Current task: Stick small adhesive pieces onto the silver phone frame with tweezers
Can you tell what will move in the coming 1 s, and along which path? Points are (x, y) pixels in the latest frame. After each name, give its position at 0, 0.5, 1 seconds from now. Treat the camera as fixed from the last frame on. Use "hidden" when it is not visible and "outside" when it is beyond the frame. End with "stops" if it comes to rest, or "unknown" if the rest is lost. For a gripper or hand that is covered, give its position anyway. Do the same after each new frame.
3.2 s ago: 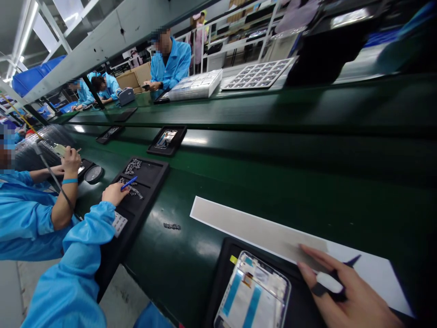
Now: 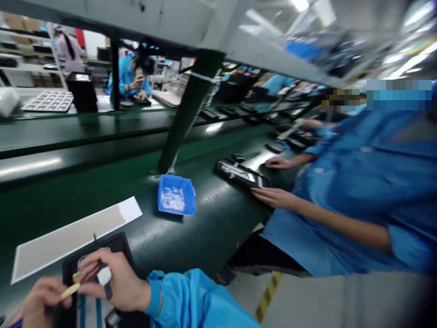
black tweezers: (103, 270) (108, 257) (112, 245)

